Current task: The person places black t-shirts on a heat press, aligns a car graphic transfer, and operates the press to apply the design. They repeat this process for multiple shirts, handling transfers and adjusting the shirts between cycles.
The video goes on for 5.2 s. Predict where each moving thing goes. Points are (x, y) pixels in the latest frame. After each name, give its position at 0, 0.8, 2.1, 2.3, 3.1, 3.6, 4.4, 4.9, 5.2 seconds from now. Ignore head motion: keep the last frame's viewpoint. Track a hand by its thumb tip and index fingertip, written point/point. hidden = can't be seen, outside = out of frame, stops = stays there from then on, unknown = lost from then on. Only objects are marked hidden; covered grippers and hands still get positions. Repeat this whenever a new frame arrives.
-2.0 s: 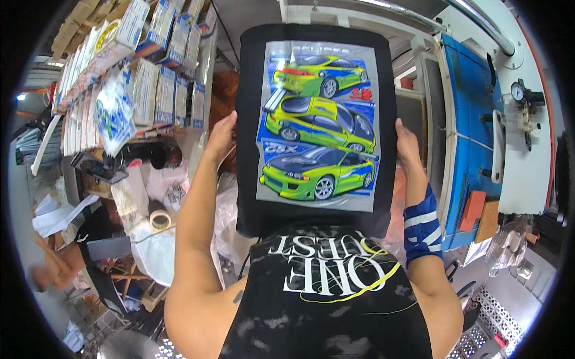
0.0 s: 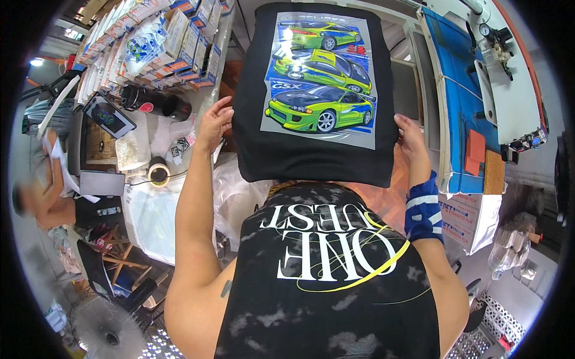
green car graphic transfer sheet: (321, 79) (333, 71) (332, 56) (331, 51) (322, 48) (323, 47) (325, 38) (334, 42) (329, 60)
left hand: (231, 113)/(231, 101) (269, 129)/(271, 122) (269, 132)/(272, 124) (278, 111)/(279, 104) (324, 36)/(324, 28) (324, 35)/(323, 28) (309, 26)/(311, 18) (349, 25)/(357, 23) (333, 15)/(338, 11)
right hand: (396, 118)/(395, 113) (366, 141)/(371, 129) (366, 145)/(371, 132) (366, 148)/(371, 134) (364, 167)/(370, 152) (365, 166)/(371, 151) (364, 164)/(369, 149) (362, 160)/(367, 145) (361, 156)/(366, 142)

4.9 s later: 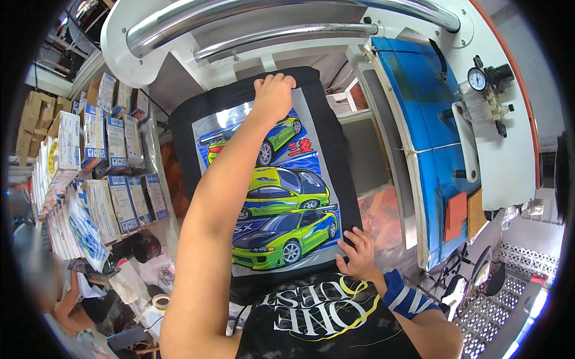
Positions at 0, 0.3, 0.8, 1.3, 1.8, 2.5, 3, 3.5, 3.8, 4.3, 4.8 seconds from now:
green car graphic transfer sheet: (270, 184) (272, 187) (270, 241) (276, 266) (278, 279) (275, 277) (230, 311) hidden hidden hidden hidden
heat press head with blue platen: (460, 144) (460, 144) (460, 144) (460, 144) (448, 118) (413, 123) (318, 194) (249, 206) (247, 203) (252, 210) (241, 171)
left hand: (283, 96)/(292, 87) (258, 112)/(262, 102) (241, 258)/(238, 253) (242, 254)/(239, 250) (242, 252)/(239, 249) (241, 240)/(237, 231) (236, 285)/(232, 281) (280, 299)/(281, 298) (311, 304)/(309, 303) (344, 295)/(343, 295) (381, 298)/(380, 297)
right hand: (338, 255)/(340, 242) (336, 253)/(338, 239) (335, 241)/(341, 228) (386, 230)/(390, 225) (491, 176)/(489, 173) (443, 213)/(447, 205) (337, 286)/(402, 291) (284, 294)/(318, 329) (265, 290)/(294, 306) (275, 304)/(258, 287) (243, 273)/(226, 245)

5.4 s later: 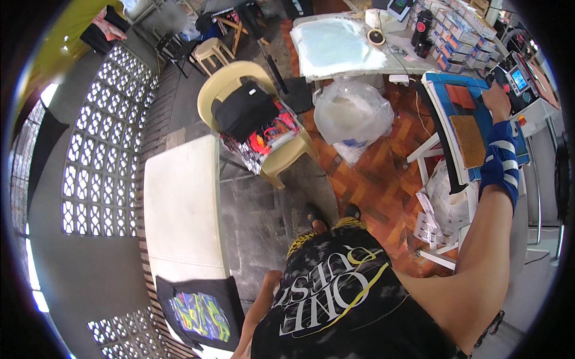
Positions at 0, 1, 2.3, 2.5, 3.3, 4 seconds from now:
left hand: (281, 277)/(281, 275) (336, 163)/(335, 165) outside outside (360, 146)/(356, 148) (378, 18)/(372, 21)
right hand: (490, 90)/(494, 83) (484, 97)/(492, 100) (487, 105)/(493, 106) (488, 104)/(494, 105) (479, 89)/(489, 96) (486, 93)/(491, 98)

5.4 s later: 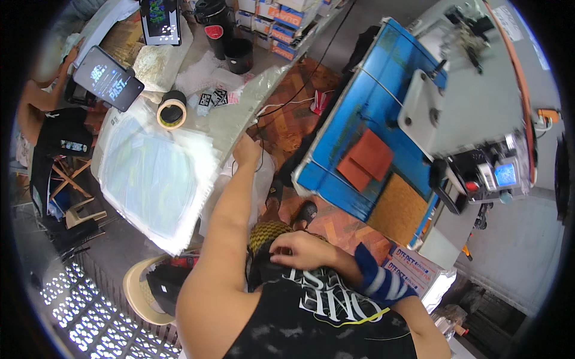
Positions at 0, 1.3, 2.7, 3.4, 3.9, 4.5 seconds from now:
black t-shirt with car print: (310, 144) (310, 144) (310, 144) (344, 117) (384, 141) (440, 201)
green car graphic transfer sheet: hidden hidden hidden (356, 106) (359, 106) (392, 115)
heat press head with blue platen: (422, 121) (422, 121) (439, 123) (459, 160) (482, 191) (482, 191)
black charging cable: (259, 148) (265, 163) (196, 85) (208, 95) stops
left hand: (257, 140)/(243, 132) (263, 147)/(250, 143) (221, 114)/(210, 98) (264, 137)/(266, 137) (253, 137)/(257, 135) (232, 114)/(240, 106)
right hand: (276, 256)/(275, 249) (284, 164)/(281, 166) (429, 190)/(440, 188) (470, 199)/(469, 204) (380, 198)/(381, 200) (461, 174)/(462, 177)

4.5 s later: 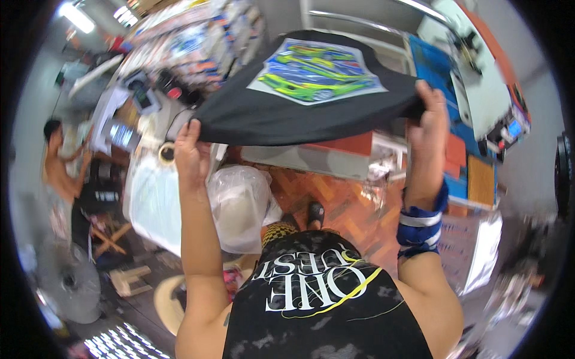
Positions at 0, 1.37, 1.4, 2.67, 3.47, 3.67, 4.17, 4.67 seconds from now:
black t-shirt with car print: (310, 90) outside outside outside stops
green car graphic transfer sheet: (316, 72) outside stops
plain black t-shirt: (208, 308) (208, 308) (208, 308) (246, 293) (342, 250) (349, 241) (320, 226) (263, 234)
thin white paper insert: hidden hidden hidden hidden hidden hidden (274, 218) (227, 213)
left hand: (193, 125)/(199, 119) outside (302, 358)/outside (277, 292)/(277, 288) (317, 267)/(315, 259) (319, 251)/(320, 243) (254, 248)/(258, 245) (274, 237)/(263, 228)
right hand: (418, 89)/(422, 92) (254, 290)/(251, 283) (256, 274)/(254, 267) (274, 261)/(278, 265) (348, 241)/(342, 237) (366, 231)/(362, 227) (360, 204)/(357, 204) (266, 239)/(270, 232)

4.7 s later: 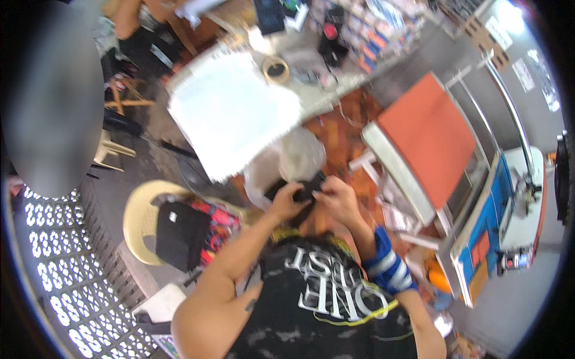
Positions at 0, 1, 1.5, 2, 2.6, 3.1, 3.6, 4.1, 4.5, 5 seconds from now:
plain black t-shirt: (301, 196) (407, 211) (425, 177) (410, 158) (407, 161) (401, 165) stops
left hand: (309, 204)/(304, 191) (367, 147)/(371, 129) (383, 88)/(388, 81) (383, 94)/(377, 94) (362, 103)/(356, 106) (353, 116)/(350, 121) (352, 112)/(349, 114) (347, 116)/(347, 118) (341, 111)/(334, 117) (333, 109)/(330, 115)
right hand: (317, 198)/(324, 194) (449, 275)/(456, 265) (473, 257)/(476, 251) (454, 198)/(445, 203) (441, 217)/(435, 224) (438, 219)/(430, 220) (426, 224)/(424, 229) (432, 227)/(432, 227) (432, 231)/(434, 230) (481, 252)/(486, 264)

